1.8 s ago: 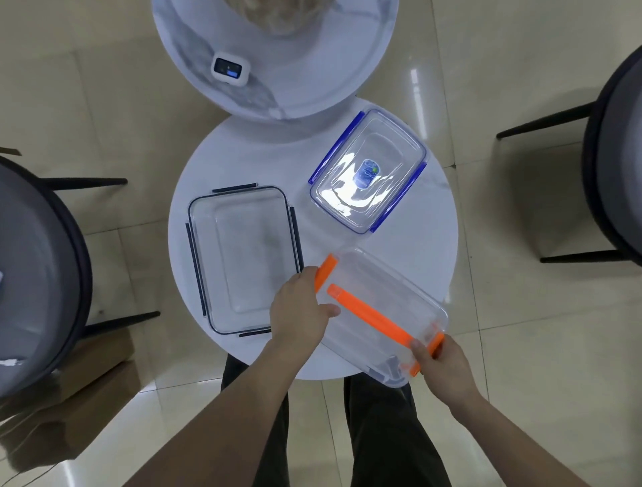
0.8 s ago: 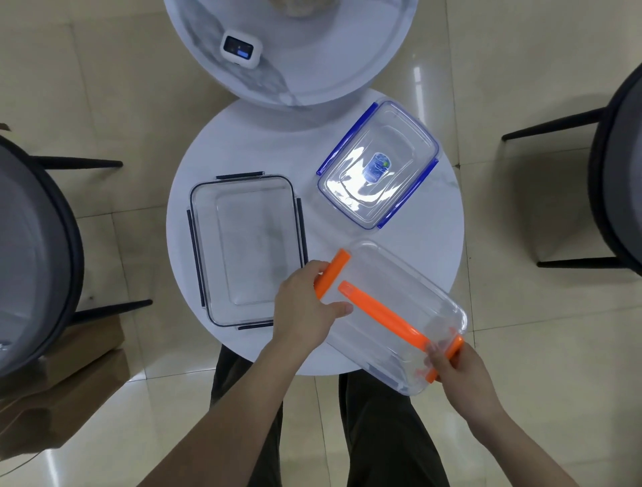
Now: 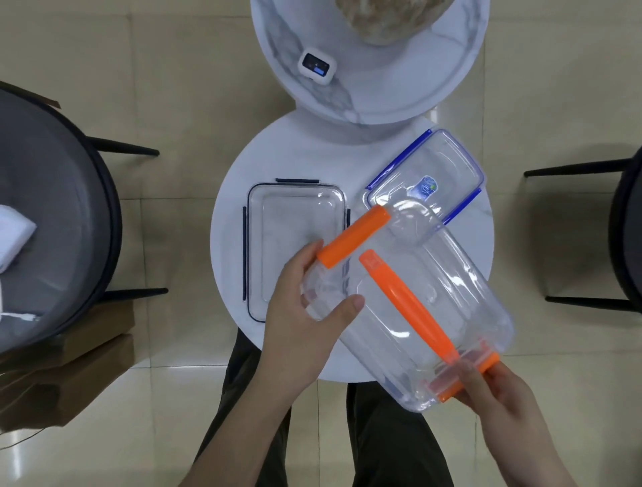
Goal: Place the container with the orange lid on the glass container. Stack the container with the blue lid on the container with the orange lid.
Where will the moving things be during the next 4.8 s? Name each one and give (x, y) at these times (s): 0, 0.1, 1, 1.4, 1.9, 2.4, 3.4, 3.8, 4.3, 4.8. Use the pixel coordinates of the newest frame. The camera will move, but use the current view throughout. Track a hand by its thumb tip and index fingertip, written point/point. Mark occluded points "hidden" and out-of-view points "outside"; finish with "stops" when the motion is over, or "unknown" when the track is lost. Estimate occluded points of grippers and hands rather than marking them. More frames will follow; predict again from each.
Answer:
clear container with orange handle and clips: (408, 305) (389, 298) (299, 248) (292, 249) stops
left hand: (359, 298)/(323, 244) (343, 296)/(305, 245) (256, 293)/(250, 256) (235, 284)/(215, 251) (238, 294)/(222, 270) (229, 286)/(215, 267) (418, 261)/(409, 239) (407, 227)/(384, 204) (396, 205)/(365, 177) (381, 205)/(366, 179)
right hand: (460, 363)/(444, 372) (438, 356)/(422, 363) (305, 315)/(303, 308) (313, 314)/(333, 310) (338, 304)/(344, 297) (346, 310)/(361, 294) (437, 271)/(450, 254) (439, 234)/(463, 214) (420, 225)/(466, 197) (415, 229)/(465, 199)

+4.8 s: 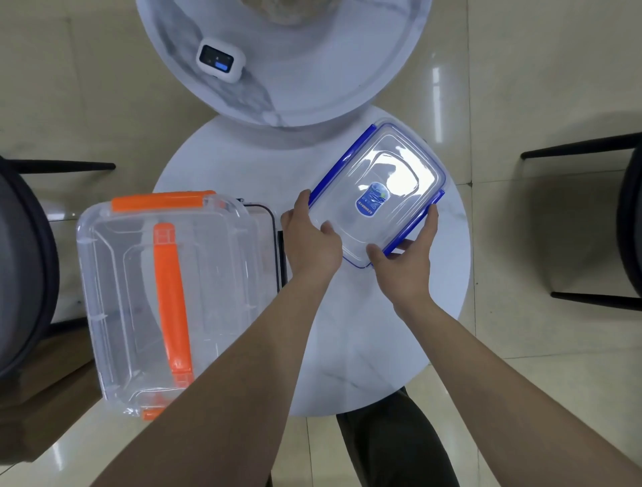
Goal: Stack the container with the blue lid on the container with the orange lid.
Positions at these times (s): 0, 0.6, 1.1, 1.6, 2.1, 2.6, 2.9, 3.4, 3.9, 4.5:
clear container with blue-clip lid: (376, 194) (375, 196) (402, 202) (440, 227) (421, 241) (248, 295) (134, 335) (58, 360) (106, 342) (113, 341)
left hand: (323, 221)/(305, 190) (324, 229)/(308, 199) (344, 246)/(324, 210) (358, 292)/(325, 242) (301, 328)/(261, 273) (83, 462)/(100, 353) outside/(12, 406) outside (3, 458)/(34, 396) (26, 434)/(27, 389)
right hand: (367, 246)/(426, 206) (371, 248)/(429, 202) (398, 261)/(475, 208) (450, 306)/(501, 256) (448, 349)/(503, 279) (345, 409)/(350, 337) (229, 438)/(252, 335) (123, 475)/(181, 337) (151, 431)/(207, 322) (153, 430)/(209, 331)

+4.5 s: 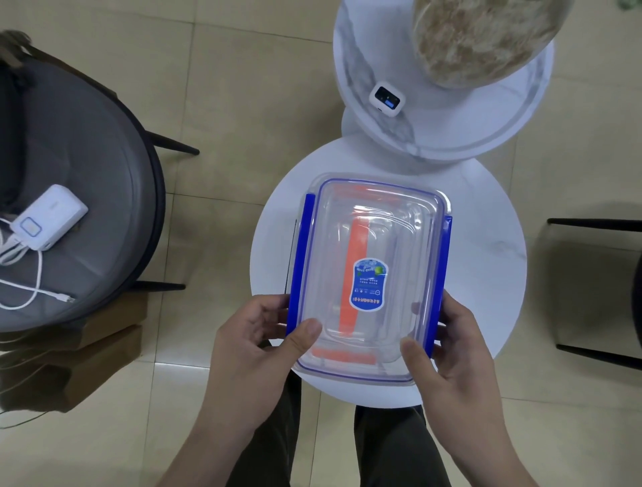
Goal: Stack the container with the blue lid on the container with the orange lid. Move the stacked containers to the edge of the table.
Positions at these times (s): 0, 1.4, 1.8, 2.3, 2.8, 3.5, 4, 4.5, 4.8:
clear container with orange handle and clips: (355, 273) (355, 273) (355, 273) (355, 273) (355, 273) (372, 273) (422, 281) (469, 293) (501, 295)
clear container with blue-clip lid: (369, 279) (371, 275) (371, 275) (371, 275) (371, 275) (388, 275) (453, 286) (517, 296) (550, 290)
glass container with black-trimmed lid: (342, 269) (342, 269) (342, 269) (342, 269) (342, 269) (359, 271) (395, 275) (431, 281) (453, 281)
left hand: (314, 329)/(297, 302) (257, 320)/(264, 313) (244, 316)/(251, 317) (266, 271)/(266, 272) (301, 250)/(291, 234) (319, 257)/(310, 238) (353, 264)/(347, 263) (390, 275)/(383, 275) (408, 282)/(403, 281)
right hand: (402, 343)/(426, 287) (404, 398)/(387, 388) (272, 394)/(269, 387) (259, 313)/(249, 318) (283, 305)/(263, 312) (307, 317)/(298, 316) (347, 321)/(336, 319) (386, 332)/(378, 333) (414, 335)/(414, 335)

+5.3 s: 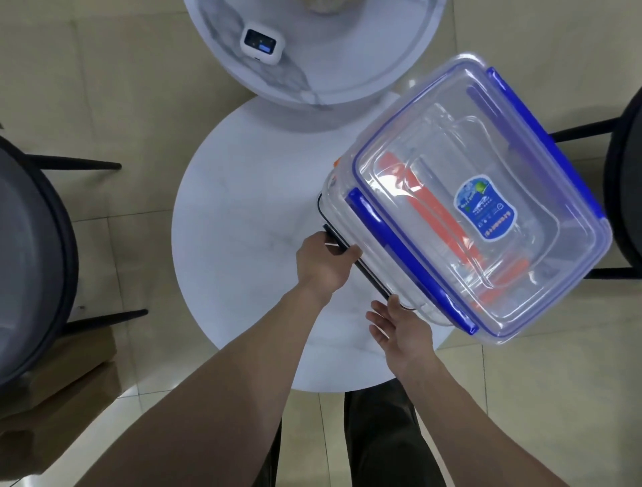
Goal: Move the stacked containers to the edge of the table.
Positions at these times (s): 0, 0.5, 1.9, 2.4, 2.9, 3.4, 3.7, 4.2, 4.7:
clear container with orange handle and clips: (434, 219) (436, 218) (457, 199) (484, 160) (499, 118) (512, 109) stops
clear container with blue-clip lid: (480, 201) (483, 199) (513, 175) (546, 127) (567, 67) (580, 53) stops
glass container with black-trimmed lid: (406, 227) (408, 225) (419, 210) (439, 181) (448, 150) (456, 144) stops
left hand: (361, 243)/(346, 241) (364, 243)/(344, 240) (360, 215)/(345, 220) (381, 196)/(356, 202) (394, 166)/(364, 173) (402, 157)/(370, 166) stops
right hand: (386, 295)/(382, 297) (389, 290)/(383, 294) (413, 254)/(397, 261) (419, 234)/(412, 240) (431, 206)/(423, 213) (435, 201)/(425, 211) stops

